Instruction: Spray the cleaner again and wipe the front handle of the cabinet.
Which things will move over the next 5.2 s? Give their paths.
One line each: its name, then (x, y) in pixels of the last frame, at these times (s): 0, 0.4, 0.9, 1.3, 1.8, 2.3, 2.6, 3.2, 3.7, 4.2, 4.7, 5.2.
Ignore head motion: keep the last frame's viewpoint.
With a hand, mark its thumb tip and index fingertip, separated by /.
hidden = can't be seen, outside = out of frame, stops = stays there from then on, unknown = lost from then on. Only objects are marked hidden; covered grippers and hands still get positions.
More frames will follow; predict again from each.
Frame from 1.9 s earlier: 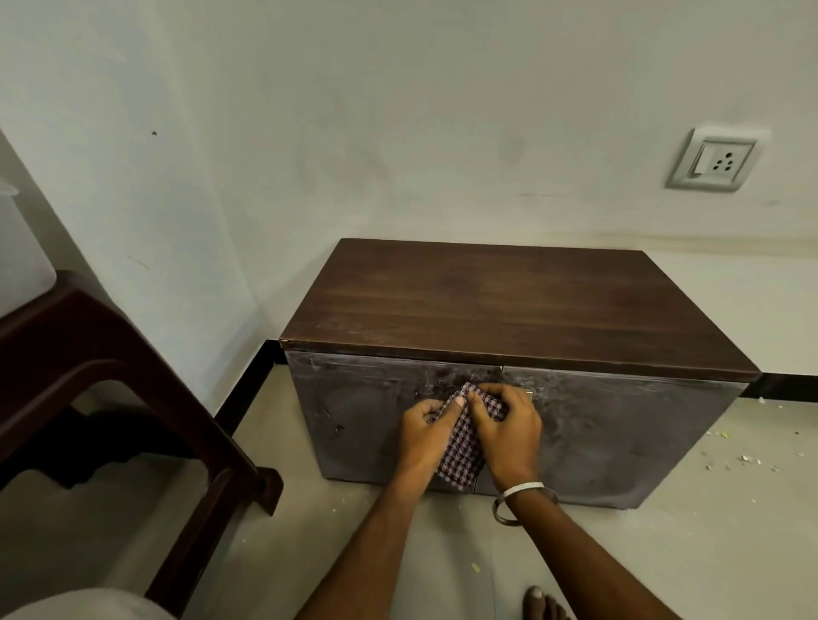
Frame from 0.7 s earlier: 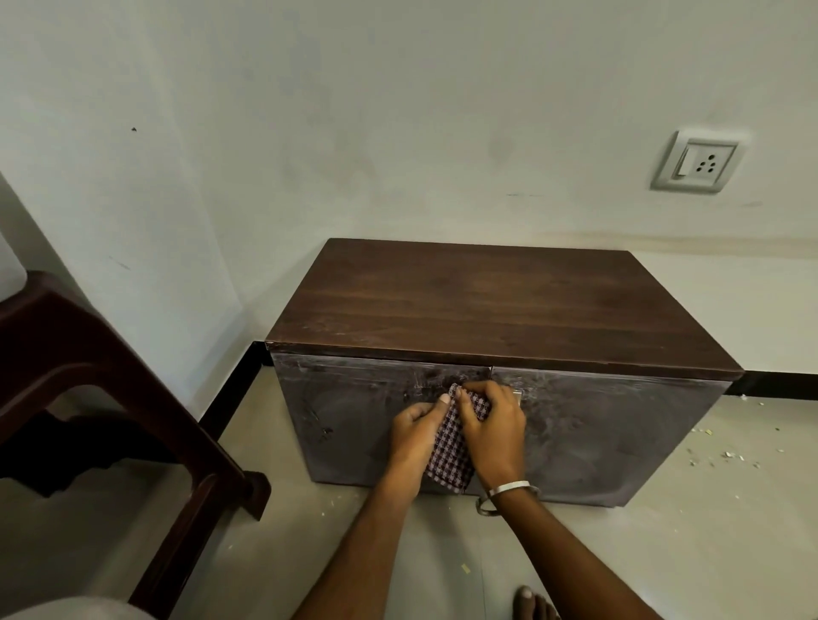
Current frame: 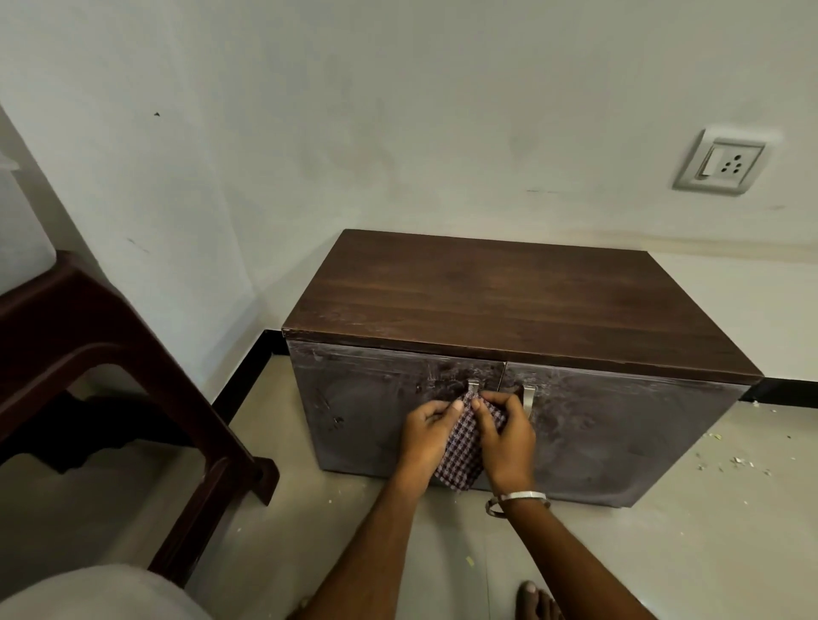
checkered cloth: (463, 441) (460, 447) (460, 453) (460, 445) (457, 456) (452, 455) (448, 454) (458, 424) (453, 448) (458, 463) (515, 440) (522, 428)
left hand: (459, 400)/(460, 406) (457, 404)/(458, 405) (456, 409)/(458, 409) (455, 404)/(456, 399) (452, 412)/(448, 410) (451, 414)/(446, 413) (450, 416)/(446, 413) (460, 385)/(457, 385) (453, 411)/(449, 408) (456, 424)/(452, 422) (513, 403)/(512, 407) (517, 391)/(516, 393)
right hand: (476, 401)/(479, 396) (483, 407)/(479, 403) (483, 413)/(477, 409) (486, 402)/(483, 400) (477, 416)/(481, 416) (473, 423)/(480, 417) (472, 424)/(478, 418) (484, 383)/(486, 378) (480, 417)/(480, 407) (479, 429)/(482, 423) (537, 397)/(542, 394) (544, 386)/(551, 380)

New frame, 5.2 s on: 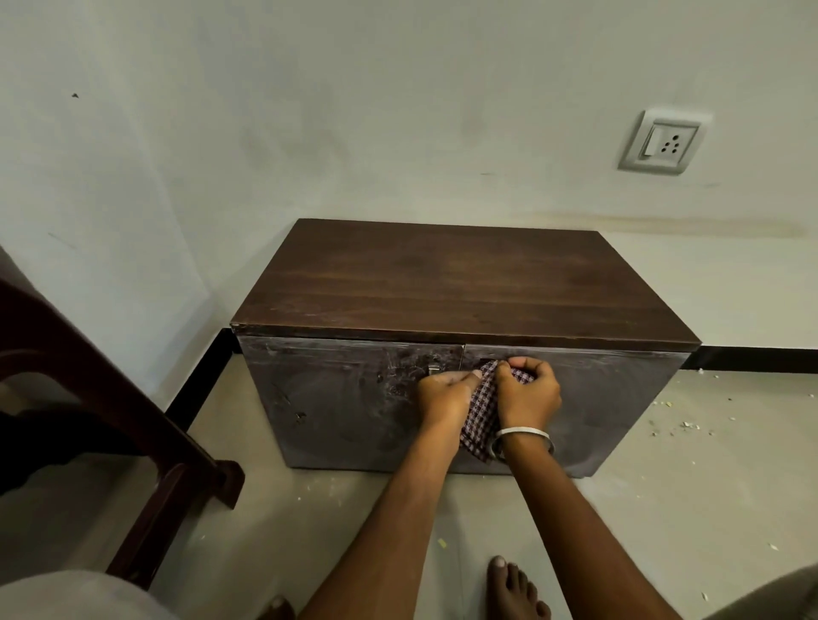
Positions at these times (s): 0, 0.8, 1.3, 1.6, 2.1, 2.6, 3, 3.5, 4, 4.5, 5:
checkered cloth: (483, 409) (481, 429) (476, 440) (477, 438) (471, 443) (468, 445) (464, 444) (471, 406) (463, 316) (350, 186) outside
left hand: (477, 373)/(476, 375) (468, 389)/(469, 388) (463, 399)/(466, 398) (464, 399)/(465, 397) (464, 411)/(460, 405) (458, 412)/(454, 406) (456, 412)/(453, 406) (475, 374)/(466, 372) (450, 285)/(451, 289) (328, 155)/(328, 166) outside
right hand: (503, 366)/(509, 360) (498, 386)/(500, 381) (495, 404)/(496, 398) (492, 414)/(499, 398) (489, 415)/(495, 405) (483, 416)/(491, 406) (481, 414)/(490, 404) (479, 373)/(504, 361) (463, 330)/(482, 308) (366, 192)/(376, 166) outside/(19, 63)

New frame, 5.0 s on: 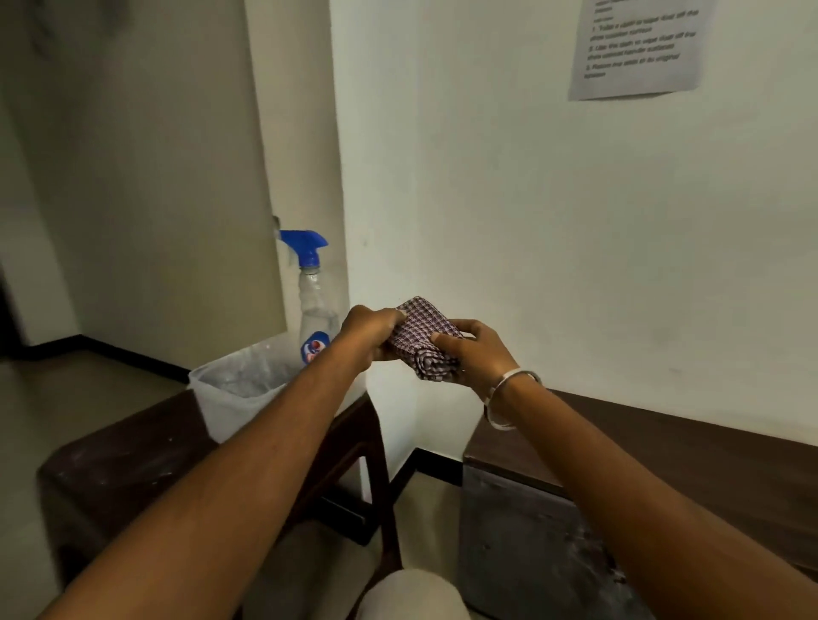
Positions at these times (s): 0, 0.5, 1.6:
checkered cloth: (424, 339) (280, 343) (263, 420)
left hand: (407, 318)/(399, 324) (260, 333)/(256, 338) (248, 358)/(244, 350)
right hand: (430, 338)/(444, 329) (290, 334)/(308, 324) (291, 354)/(292, 353)

